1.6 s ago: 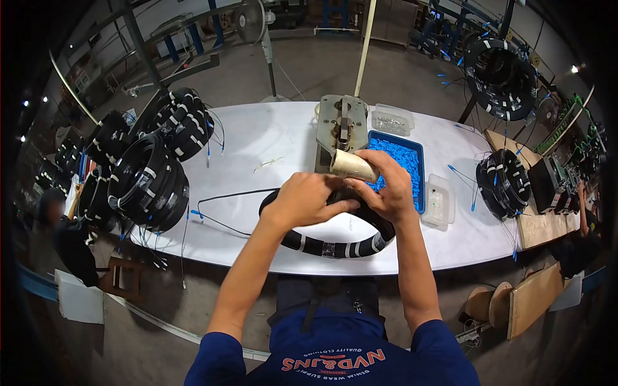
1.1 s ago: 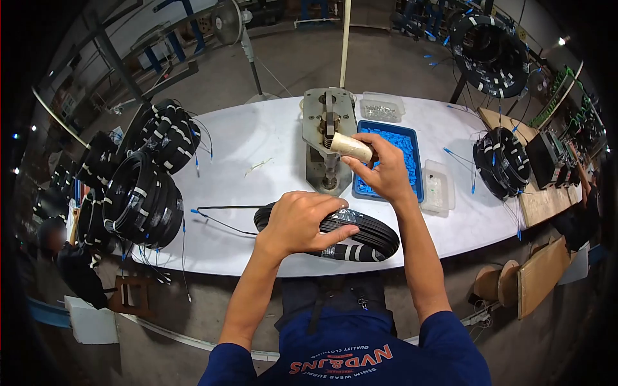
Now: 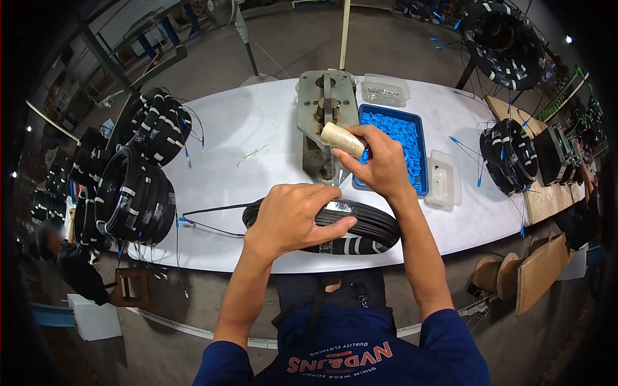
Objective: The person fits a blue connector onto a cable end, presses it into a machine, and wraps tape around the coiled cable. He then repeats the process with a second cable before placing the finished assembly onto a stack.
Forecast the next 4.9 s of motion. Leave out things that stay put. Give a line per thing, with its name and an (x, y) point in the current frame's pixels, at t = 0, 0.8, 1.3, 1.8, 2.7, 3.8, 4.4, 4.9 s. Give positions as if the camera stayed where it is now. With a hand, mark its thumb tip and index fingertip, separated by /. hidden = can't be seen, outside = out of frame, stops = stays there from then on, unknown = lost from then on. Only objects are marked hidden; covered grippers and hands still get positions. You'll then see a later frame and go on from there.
coil of black cable: (326, 226) (320, 225) (322, 232) (318, 229) (317, 234) stops
roll of clear wrapping tape: (344, 140) (331, 152) (368, 116) (359, 139) (337, 174) (338, 191) (338, 182) (320, 168)
left hand: (348, 221)/(335, 199) (360, 215)/(337, 198) (374, 229)/(345, 210) (361, 214)/(336, 181) (330, 193)/(318, 166) (328, 213)/(324, 163) (323, 203)/(322, 161) (315, 188)/(301, 158)
right hand: (337, 153)/(350, 133) (329, 166)/(340, 144) (355, 135)/(368, 116) (357, 146)/(353, 133) (340, 198)/(332, 157) (347, 136)/(339, 136) (350, 131)/(344, 130) (336, 167)/(325, 163)

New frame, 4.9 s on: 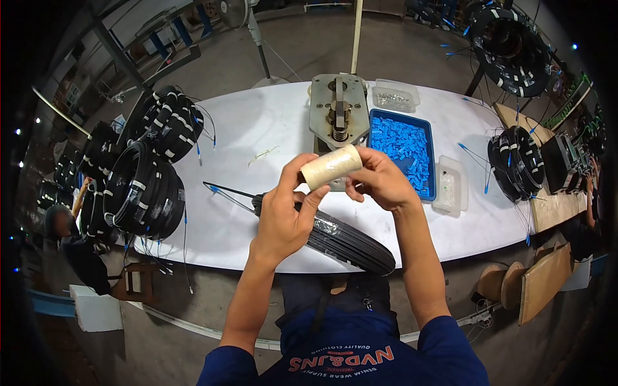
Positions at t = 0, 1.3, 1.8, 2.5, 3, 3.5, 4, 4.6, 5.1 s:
roll of clear wrapping tape: (331, 167) (340, 162) (325, 151) (336, 145) (358, 186) (351, 175) (354, 181) (365, 172) (367, 216)
left hand: (326, 186)/(313, 157) (334, 177)/(321, 161) (325, 165)/(309, 151) (330, 161)/(317, 139) (342, 202)/(341, 169) (341, 187)/(334, 160) (347, 184)/(334, 160) (343, 192)/(333, 169) (339, 166)/(314, 196)
right hand: (346, 167)/(336, 163) (387, 124)/(346, 118) (381, 185)/(356, 188) (335, 172)/(328, 178) (360, 118)/(349, 113) (355, 187)/(346, 161) (355, 178)/(349, 160) (359, 161)/(361, 164) (362, 218)/(361, 206)

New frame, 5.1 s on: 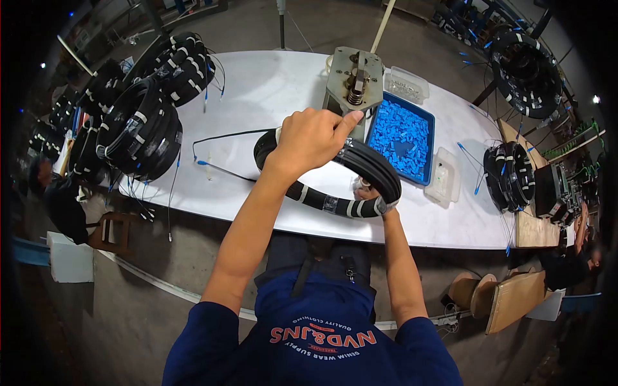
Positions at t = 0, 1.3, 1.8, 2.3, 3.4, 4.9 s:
coil of black cable: (328, 174) (332, 169) (344, 175) (348, 177) (346, 169) (462, 280)
left hand: (359, 115)/(326, 142) (278, 179)/(233, 164) (298, 180)/(289, 168) (194, 145)/(202, 140) (235, 184)/(235, 181) (445, 255)/(444, 238)
right hand: (357, 187)/(358, 175) (381, 185)/(389, 169) (386, 201)/(398, 188) (389, 203)/(399, 193) (389, 196)/(400, 182) (430, 316)/(437, 315)

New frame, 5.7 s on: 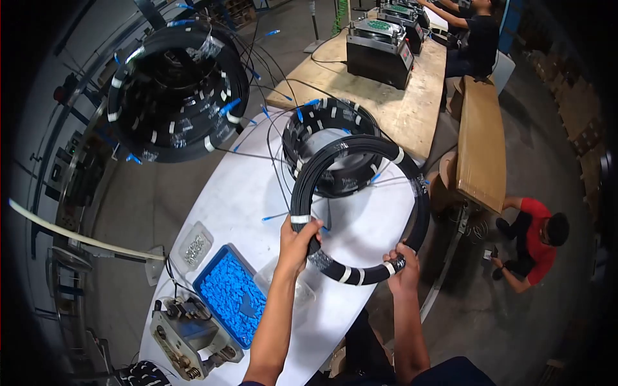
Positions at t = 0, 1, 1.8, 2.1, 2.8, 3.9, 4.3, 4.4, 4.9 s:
coil of black cable: (359, 209) (329, 138) stops
roll of clear wrapping tape: (265, 364) (265, 364) (265, 364) (268, 364) outside (331, 319) (335, 293) stops
left hand: (319, 221)/(312, 218) (280, 137)/(273, 152) outside outside outside (325, 345)/(319, 332) (291, 325)/(276, 317) (286, 327)/(270, 318) (278, 333)/(274, 330)
right hand: (400, 246)/(405, 241) (371, 150)/(390, 139) (277, 383)/(270, 367) (264, 374)/(260, 361) outside (325, 325)/(324, 312) (332, 301)/(327, 285) (333, 303)/(328, 285) (298, 303)/(305, 306)

